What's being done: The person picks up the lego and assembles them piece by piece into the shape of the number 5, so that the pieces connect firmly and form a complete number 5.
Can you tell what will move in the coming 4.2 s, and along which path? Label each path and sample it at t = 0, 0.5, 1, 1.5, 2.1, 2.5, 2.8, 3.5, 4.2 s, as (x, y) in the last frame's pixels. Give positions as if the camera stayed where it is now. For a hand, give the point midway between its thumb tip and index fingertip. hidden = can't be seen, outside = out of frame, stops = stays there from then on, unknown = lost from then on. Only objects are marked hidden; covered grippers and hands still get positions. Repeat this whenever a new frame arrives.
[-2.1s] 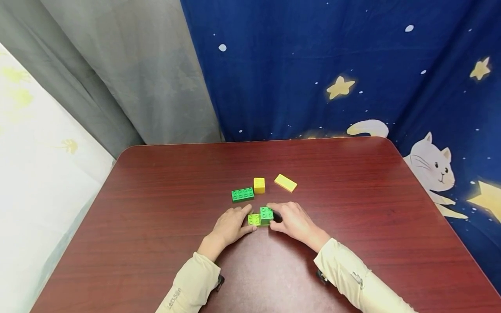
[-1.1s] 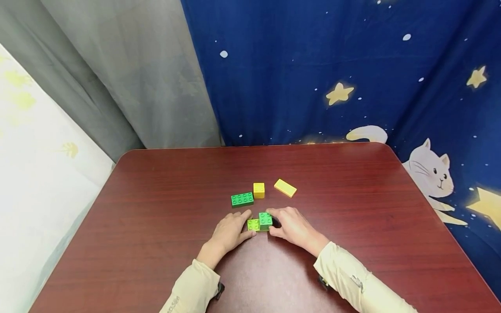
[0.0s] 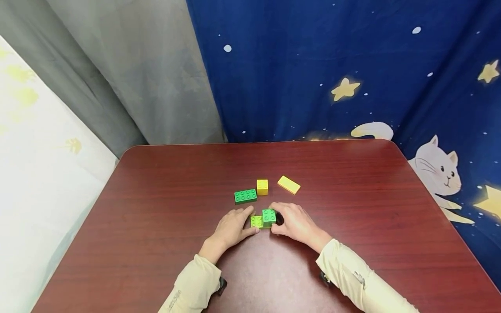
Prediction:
long green lego brick: (246, 197) (246, 197) (246, 197) (246, 197) (245, 196) (249, 198) (254, 193) (264, 207) (265, 212)
right hand: (267, 221) (269, 218) (262, 202) (255, 194) (249, 195) (253, 196) (258, 192) (269, 207) (270, 214)

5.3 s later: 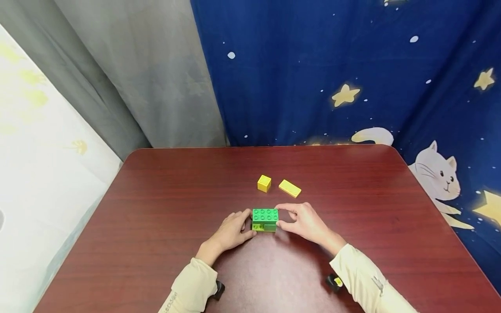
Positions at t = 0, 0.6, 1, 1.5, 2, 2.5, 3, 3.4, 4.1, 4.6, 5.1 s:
left hand: (250, 227) (251, 225) (255, 219) stops

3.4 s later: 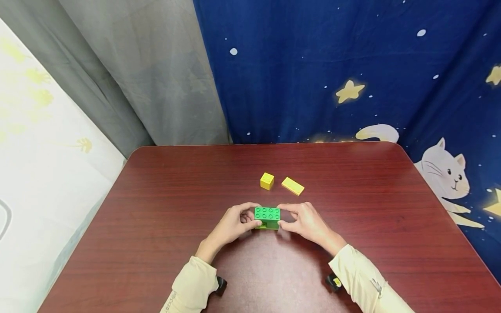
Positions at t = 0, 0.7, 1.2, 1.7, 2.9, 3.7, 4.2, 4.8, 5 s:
right hand: (273, 217) (273, 217) (274, 217) (273, 218) (281, 196) (266, 180) (263, 182) (269, 184) (269, 185)

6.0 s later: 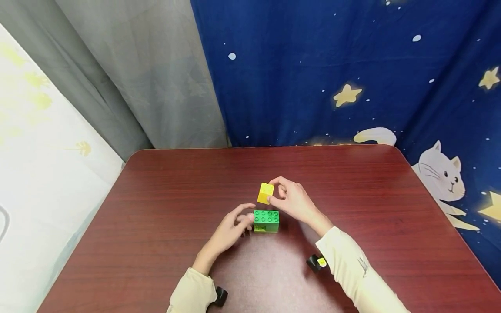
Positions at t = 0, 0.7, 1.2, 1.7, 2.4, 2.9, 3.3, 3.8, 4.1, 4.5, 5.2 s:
yellow square lego brick: (265, 193) (263, 205) (261, 210) (260, 211) (260, 211) (260, 213) stops
right hand: (264, 193) (260, 206) (259, 210) (257, 212) (258, 211) (259, 215) stops

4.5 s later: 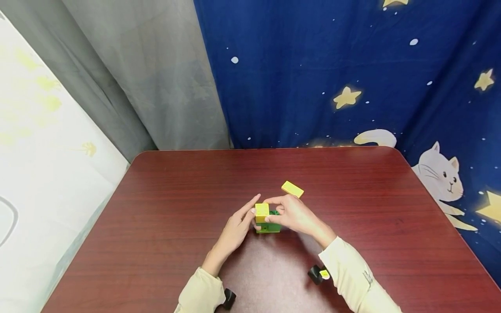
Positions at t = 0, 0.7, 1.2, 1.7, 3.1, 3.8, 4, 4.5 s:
left hand: (254, 202) (253, 204) (254, 205) (259, 213) stops
right hand: (260, 213) (260, 213) (260, 213) (260, 214) (298, 196) stops

